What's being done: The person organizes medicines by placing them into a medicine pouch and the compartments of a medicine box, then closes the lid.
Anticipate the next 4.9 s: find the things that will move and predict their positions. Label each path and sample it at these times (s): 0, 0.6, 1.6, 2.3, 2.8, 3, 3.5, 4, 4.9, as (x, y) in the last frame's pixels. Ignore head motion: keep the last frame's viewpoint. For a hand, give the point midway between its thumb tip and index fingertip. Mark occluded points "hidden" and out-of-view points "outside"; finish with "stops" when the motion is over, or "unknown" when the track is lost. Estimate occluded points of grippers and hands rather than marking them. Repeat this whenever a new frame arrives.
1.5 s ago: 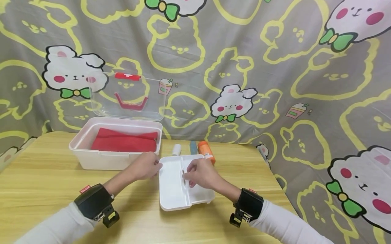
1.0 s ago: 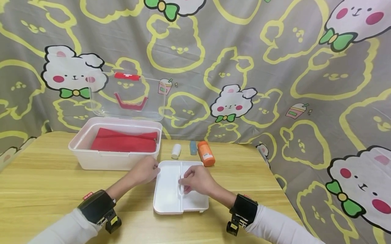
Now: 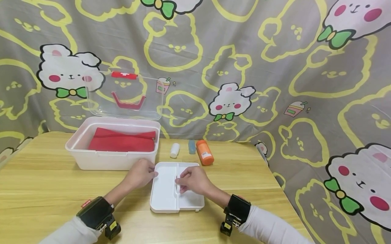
orange medicine bottle: (205, 152) (205, 152) (205, 152) (203, 153) (204, 153) (204, 153) (204, 154) (205, 151) (172, 164)
right hand: (177, 183) (179, 179) (205, 143) (203, 147) (203, 150) (203, 150) (204, 149) (206, 147) (173, 161)

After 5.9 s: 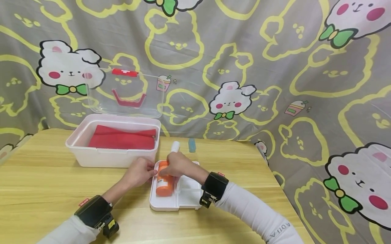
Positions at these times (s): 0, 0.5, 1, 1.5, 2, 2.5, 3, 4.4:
yellow blister pack: (184, 149) (184, 149) (184, 149) (184, 149) (184, 149) (185, 152) (188, 153) (189, 193)
right hand: (164, 174) (165, 169) (174, 156) (193, 154) (198, 155) (197, 158) (194, 155) (194, 194)

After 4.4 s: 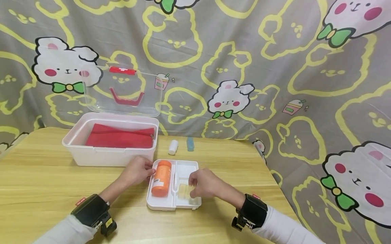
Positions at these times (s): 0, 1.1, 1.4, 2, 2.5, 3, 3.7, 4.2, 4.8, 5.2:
small white bottle: (173, 147) (173, 147) (173, 147) (173, 147) (173, 147) (175, 145) (175, 145) (177, 147) (181, 161) (185, 172)
right hand: (192, 193) (188, 188) (187, 170) (182, 150) (176, 144) (174, 151) (178, 152) (179, 154) (185, 168) (189, 176)

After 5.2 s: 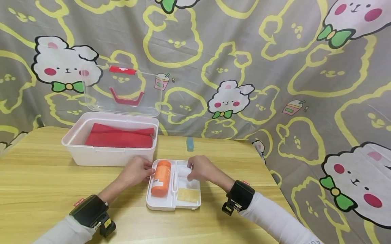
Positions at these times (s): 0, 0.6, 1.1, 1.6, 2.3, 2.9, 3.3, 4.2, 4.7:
small white bottle: (185, 172) (185, 180) stops
right hand: (189, 176) (191, 183) (189, 185) (187, 173) (196, 148) (191, 147) (191, 148) (195, 147) (193, 149)

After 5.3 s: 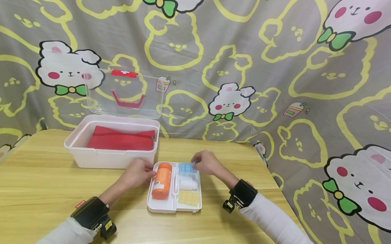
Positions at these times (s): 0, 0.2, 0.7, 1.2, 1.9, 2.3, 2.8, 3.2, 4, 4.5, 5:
left hand: (155, 175) (155, 175) (154, 175) (155, 175) (155, 174) (155, 175) (155, 169) (172, 165) (182, 183) (179, 185) (177, 183)
right hand: (193, 166) (193, 169) (192, 171) (193, 170) (197, 172) stops

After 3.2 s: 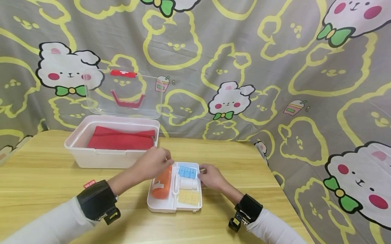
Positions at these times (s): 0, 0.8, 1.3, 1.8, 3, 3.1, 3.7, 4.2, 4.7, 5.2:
white compartment tray: (175, 187) (175, 187) (175, 187) (175, 187) (181, 181) (183, 178) (175, 154) (153, 141) (134, 128) (111, 121)
orange medicine bottle: (162, 183) (162, 183) (162, 183) (162, 183) (166, 187) (167, 184) (160, 158) (139, 140) (119, 127) (99, 124)
yellow blister pack: (189, 197) (189, 197) (189, 197) (189, 197) (195, 190) (197, 186) (188, 163) (161, 148) (140, 135) (119, 129)
small white bottle: (188, 184) (188, 184) (188, 184) (188, 184) (194, 177) (196, 173) (191, 151) (167, 138) (148, 126) (126, 120)
blue blister pack: (188, 172) (188, 172) (188, 172) (188, 172) (192, 166) (193, 162) (190, 140) (172, 130) (154, 119) (131, 113)
left hand: (172, 165) (181, 182) (179, 184) (177, 183) (179, 175) (180, 171) (174, 144) (153, 132) (134, 118) (110, 110)
right hand: (197, 173) (197, 174) (197, 174) (197, 174) (202, 166) (204, 163) (201, 142) (184, 132) (167, 132) (154, 140)

